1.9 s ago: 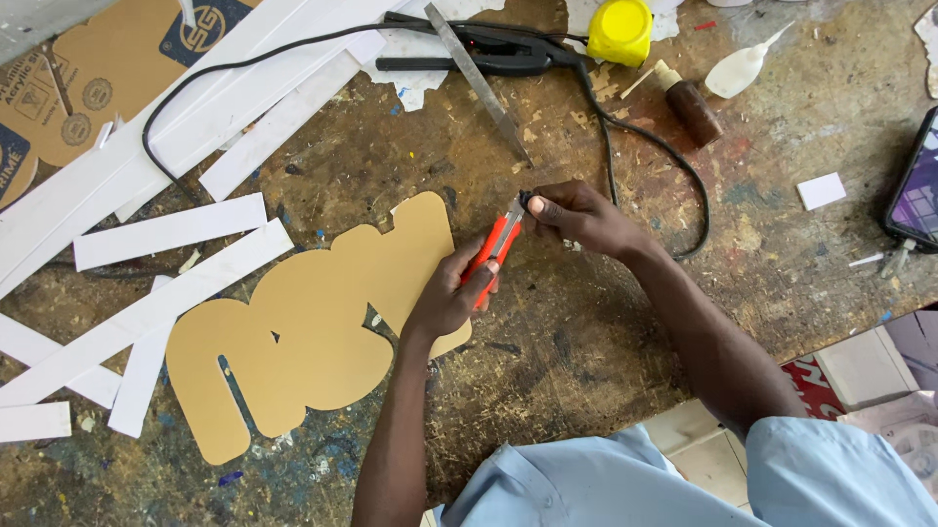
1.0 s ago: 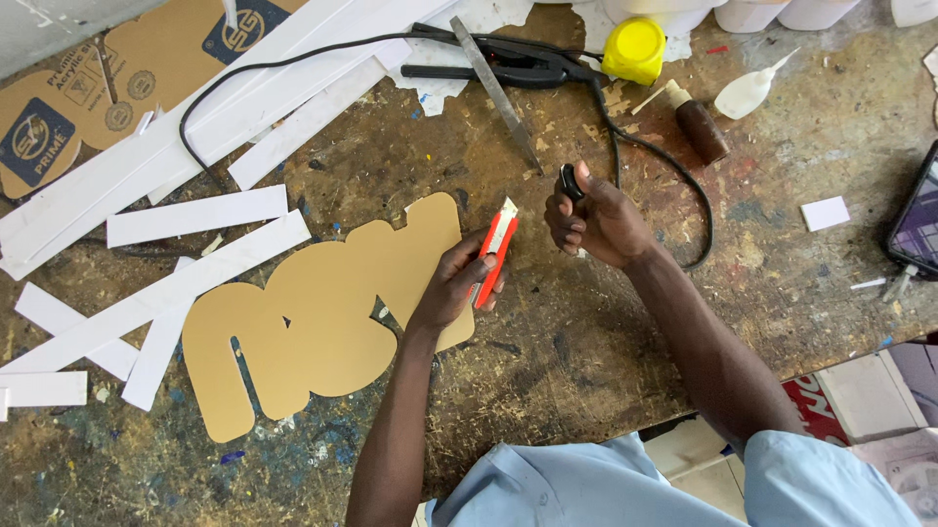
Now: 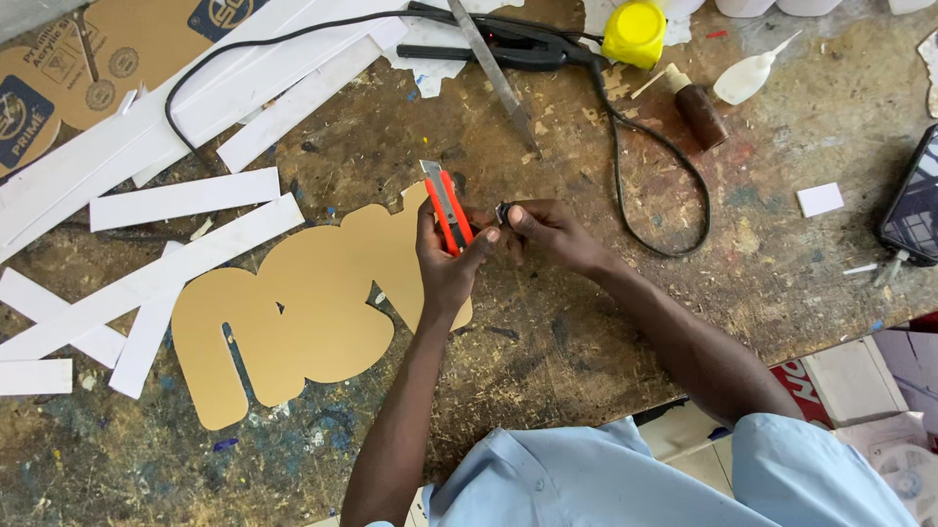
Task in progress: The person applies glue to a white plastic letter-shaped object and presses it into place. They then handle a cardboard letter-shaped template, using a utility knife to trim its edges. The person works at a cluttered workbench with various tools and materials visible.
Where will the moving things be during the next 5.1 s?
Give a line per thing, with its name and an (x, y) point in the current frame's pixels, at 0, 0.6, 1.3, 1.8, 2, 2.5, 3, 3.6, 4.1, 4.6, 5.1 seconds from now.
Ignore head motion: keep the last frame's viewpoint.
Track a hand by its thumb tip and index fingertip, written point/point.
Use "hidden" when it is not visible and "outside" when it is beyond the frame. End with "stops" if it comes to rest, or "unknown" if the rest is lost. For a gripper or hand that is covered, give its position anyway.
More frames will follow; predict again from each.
orange utility knife: (447, 209) (427, 202) (745, 4) (435, 195) (415, 214) (419, 215) (462, 231) (476, 243) (477, 247) (478, 246) (475, 239)
black knife end cap: (504, 214) (520, 200) (574, 167) (614, 142) (641, 143) (724, 144) (513, 182) (512, 196) (508, 203) (513, 192) (513, 202)
left hand: (496, 235)/(453, 192) (469, 228)/(441, 192) (760, 67)/outside (458, 213)/(448, 204) (438, 231)/(425, 204) (431, 229)/(427, 210) (468, 250)/(472, 218) (479, 263)/(487, 235) (478, 266)/(492, 248) (483, 265)/(493, 248) (480, 257)/(487, 234)
right hand: (512, 216)/(508, 254) (522, 210)/(534, 236) (536, 205)/(528, 206) (612, 162)/(609, 161) (709, 158)/(691, 181) (726, 157)/(688, 147) (527, 187)/(494, 201) (518, 192)/(494, 223) (519, 200)/(494, 223) (518, 204)/(494, 180) (506, 210)/(499, 194)

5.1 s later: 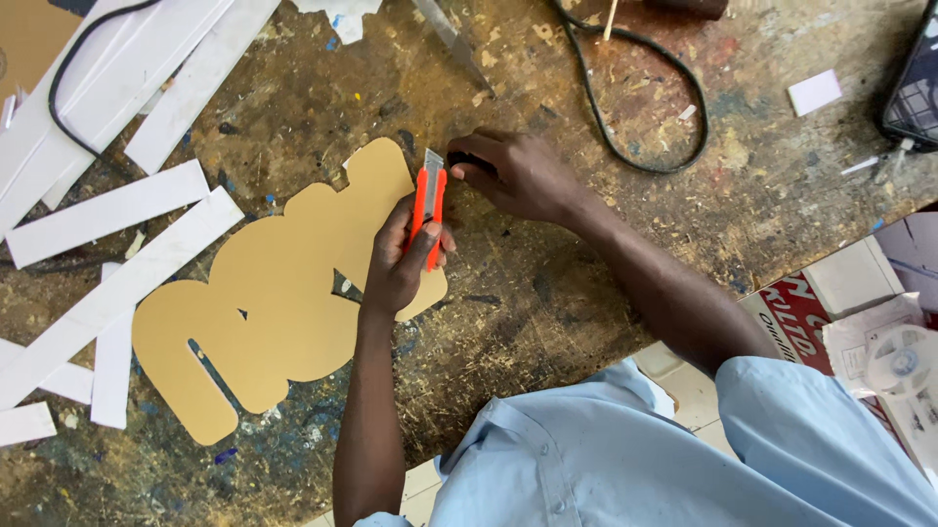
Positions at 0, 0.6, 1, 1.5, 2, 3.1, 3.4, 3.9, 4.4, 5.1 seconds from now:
orange utility knife: (428, 209) (430, 211) (430, 208) (434, 208) (435, 203) (425, 190) stops
black knife end cap: (463, 160) (457, 177) (452, 188) (452, 188) hidden hidden hidden hidden hidden hidden
small metal blade fragment: (687, 111) (687, 111) (687, 111) (685, 124) hidden (418, 147) (419, 146) hidden hidden (423, 135)
left hand: (436, 230)/(442, 200) (438, 230)/(440, 208) (439, 228)/(441, 204) (444, 226)/(449, 201) (449, 220)/(453, 199) (442, 214)/(445, 198) (443, 214)/(436, 188) (441, 210)/(439, 190) stops
right hand: (455, 172)/(444, 154) (465, 165)/(441, 147) (557, 126)/(549, 123) (671, 127)/(681, 116) (668, 104)/(672, 106) (419, 152)/(430, 168) (421, 154)/(430, 168) (418, 152)/(429, 169) (418, 152)/(425, 170) (438, 143)/(436, 153)

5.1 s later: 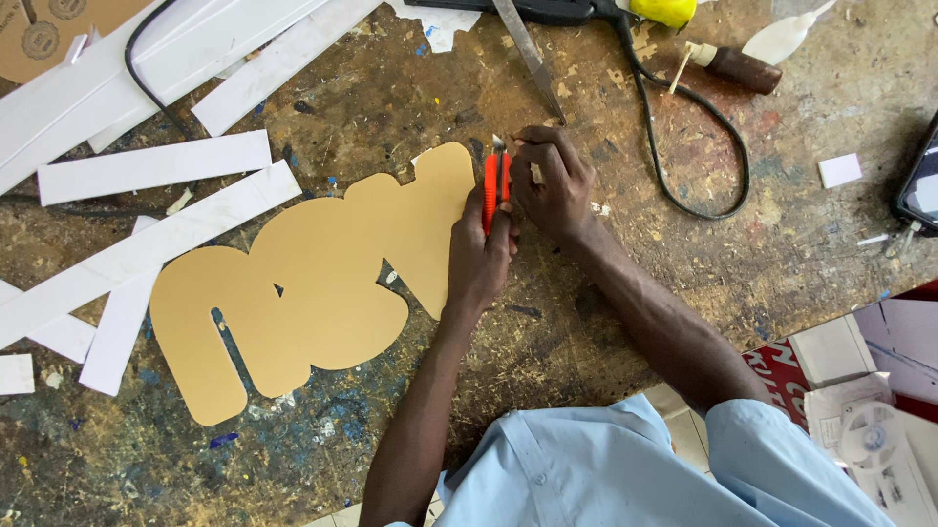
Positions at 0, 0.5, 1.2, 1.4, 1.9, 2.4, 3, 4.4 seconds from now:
right hand: (522, 152)/(520, 160) (510, 157)/(509, 166) (500, 157)/(503, 173) (499, 155)/(500, 167) (523, 140)/(538, 128) (517, 142)/(527, 124) (517, 142)/(512, 133) (519, 168)/(503, 164)

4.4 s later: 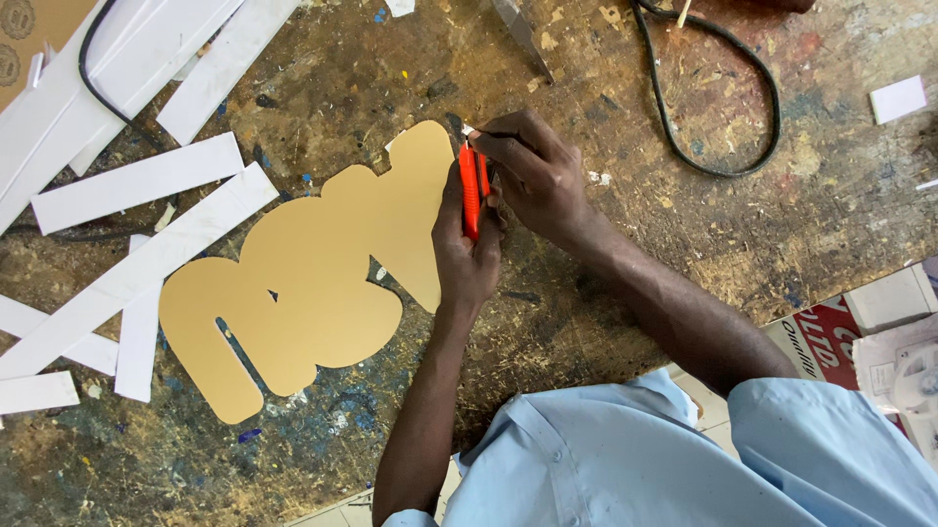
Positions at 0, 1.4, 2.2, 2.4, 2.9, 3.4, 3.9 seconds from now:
right hand: (492, 150)/(472, 149) (490, 146)/(476, 150) (486, 153)/(476, 159) (486, 149)/(477, 158) (492, 144)/(484, 159) (485, 147)/(483, 158) (496, 136)/(488, 123)

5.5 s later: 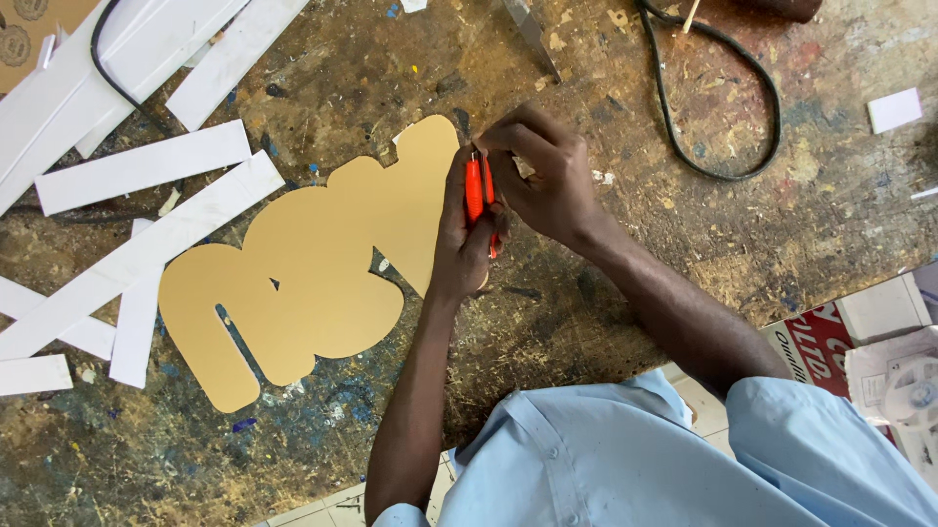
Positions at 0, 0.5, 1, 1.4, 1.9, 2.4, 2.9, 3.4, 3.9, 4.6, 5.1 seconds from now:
orange utility knife: (479, 196) (479, 196) (493, 201) (485, 202) (479, 210) (470, 201) (443, 192) (463, 192) stops
small metal blade fragment: hidden hidden hidden hidden (487, 137) (488, 128) (471, 144) (482, 134) (494, 124) (509, 108) (478, 132)
left hand: (491, 218)/(472, 156) (494, 222)/(474, 158) (504, 232)/(495, 161) (500, 229)/(481, 164) (493, 230)/(473, 163) (489, 213)/(457, 147) (470, 194)/(421, 158) (479, 199)/(440, 163) (478, 194)/(437, 157) stops
right hand: (494, 147)/(478, 151) (503, 142)/(489, 149) (509, 137)/(504, 142) (510, 144)/(497, 147) (495, 142)/(489, 130) (497, 136)/(494, 132) (479, 150)/(490, 152) (512, 128)/(511, 141) (504, 129)/(505, 131) (522, 109)/(512, 111) (487, 138)/(489, 137)

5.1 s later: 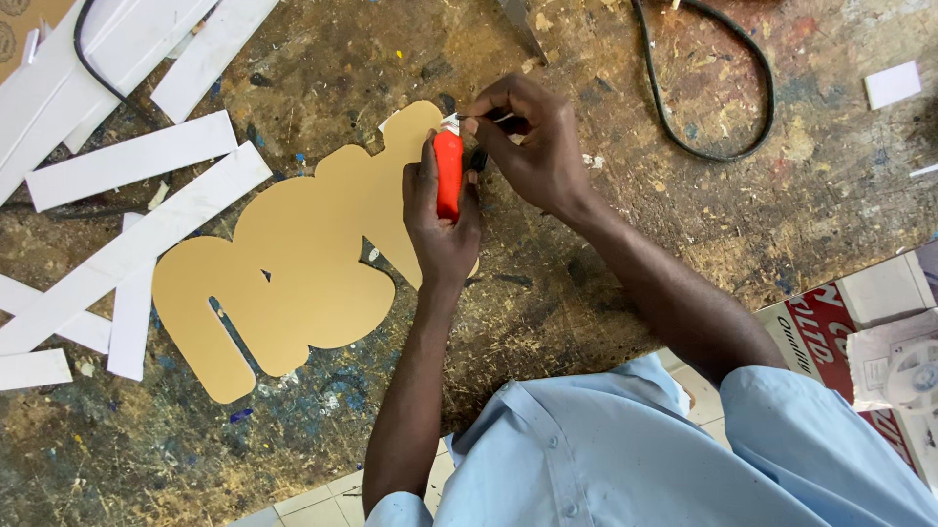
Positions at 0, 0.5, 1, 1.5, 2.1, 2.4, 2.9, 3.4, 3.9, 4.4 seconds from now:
orange utility knife: (448, 174) (452, 172) (447, 166) (450, 165) (459, 167) (456, 167) (456, 167) (456, 171) (453, 170) (429, 186)
left hand: (469, 184)/(429, 142) (468, 187)/(437, 141) (469, 179)/(433, 136) (467, 183)/(434, 135) (475, 179)/(440, 137) (474, 179)/(434, 139) (473, 179)/(434, 137) (473, 181)/(434, 140) (472, 182)/(437, 141) (428, 185)/(411, 135)
right hand: (471, 124)/(473, 122) (481, 129)/(471, 133) (479, 108)/(465, 110) (469, 123)/(463, 113) (491, 120)/(475, 118) (483, 109)/(475, 112) (492, 110)/(478, 116) (500, 73)/(488, 78) (536, 106)/(521, 110) (523, 128)/(521, 118)

